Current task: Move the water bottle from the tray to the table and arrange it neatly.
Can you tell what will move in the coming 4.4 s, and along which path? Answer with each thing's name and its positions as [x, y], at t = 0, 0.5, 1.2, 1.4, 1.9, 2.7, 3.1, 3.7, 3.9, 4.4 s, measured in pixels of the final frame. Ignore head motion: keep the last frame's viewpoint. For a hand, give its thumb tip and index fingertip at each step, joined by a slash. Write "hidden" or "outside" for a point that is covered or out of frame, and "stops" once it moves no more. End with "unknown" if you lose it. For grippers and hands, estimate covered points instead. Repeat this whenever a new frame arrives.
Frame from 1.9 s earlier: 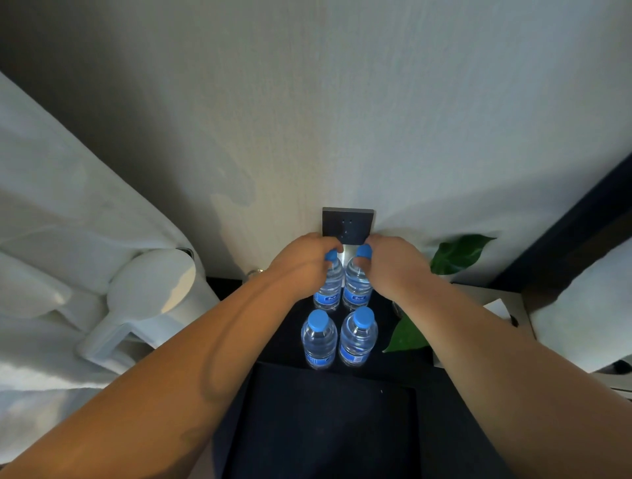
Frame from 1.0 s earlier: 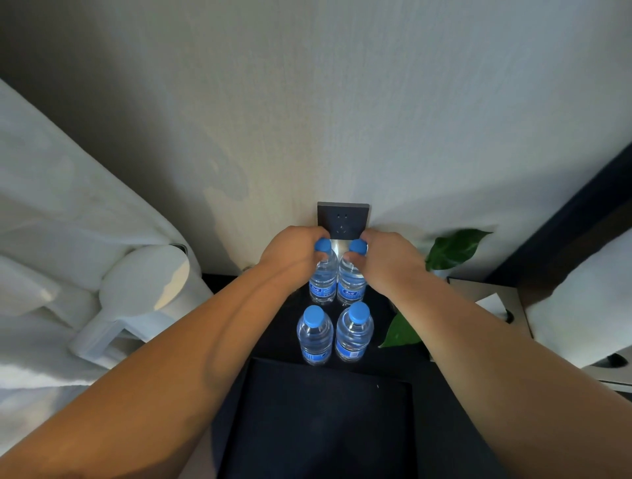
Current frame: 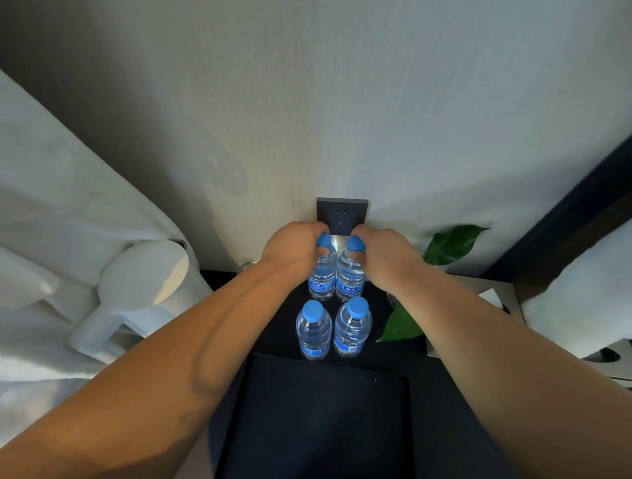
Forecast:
left hand: [322, 246]/[324, 236] [321, 245]/[323, 235] [321, 247]/[325, 236] [322, 248]/[326, 236] [324, 271]/[315, 280] [326, 324]/[316, 313] [314, 250]/[320, 231] [320, 243]/[315, 237] [323, 242]/[317, 238] [322, 244]/[319, 234]
right hand: [359, 249]/[358, 243] [345, 249]/[356, 238] [350, 242]/[363, 239] [351, 241]/[362, 236] [346, 263]/[356, 266] [346, 313]/[355, 292] [359, 245]/[366, 222] [359, 245]/[361, 235] [364, 246]/[361, 236] [357, 245]/[360, 233]

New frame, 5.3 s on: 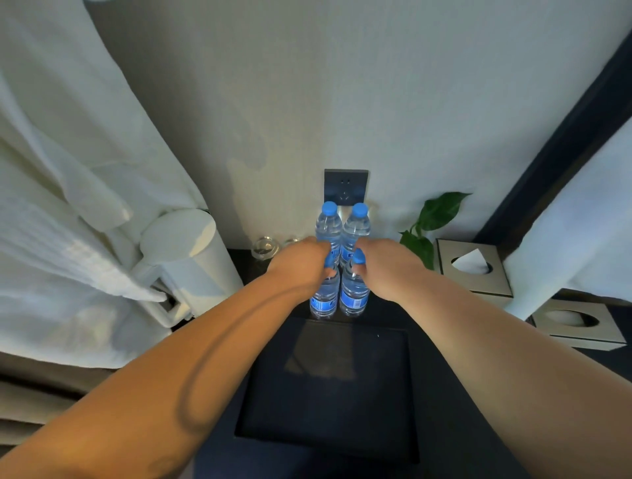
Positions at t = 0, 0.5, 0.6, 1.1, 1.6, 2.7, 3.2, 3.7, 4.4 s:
clear water bottle with blue cap: [325, 289] [322, 265] [323, 264] stops
clear water bottle with blue cap: [354, 287] [354, 266] stops
left hand: [330, 267]/[323, 256] [328, 243]/[323, 228] [326, 242]/[324, 228] [323, 246]/[336, 230] [331, 237]/[323, 228] [329, 238]/[323, 236] [331, 237]/[325, 229] [331, 235]/[330, 221] [332, 234]/[328, 226]
right hand: [358, 261]/[361, 254] [356, 239]/[357, 226] [355, 241]/[356, 227] [360, 244]/[355, 233] [365, 245]/[355, 227] [357, 240]/[356, 225] [360, 239]/[359, 224] [358, 239]/[361, 225] [352, 235]/[363, 222]

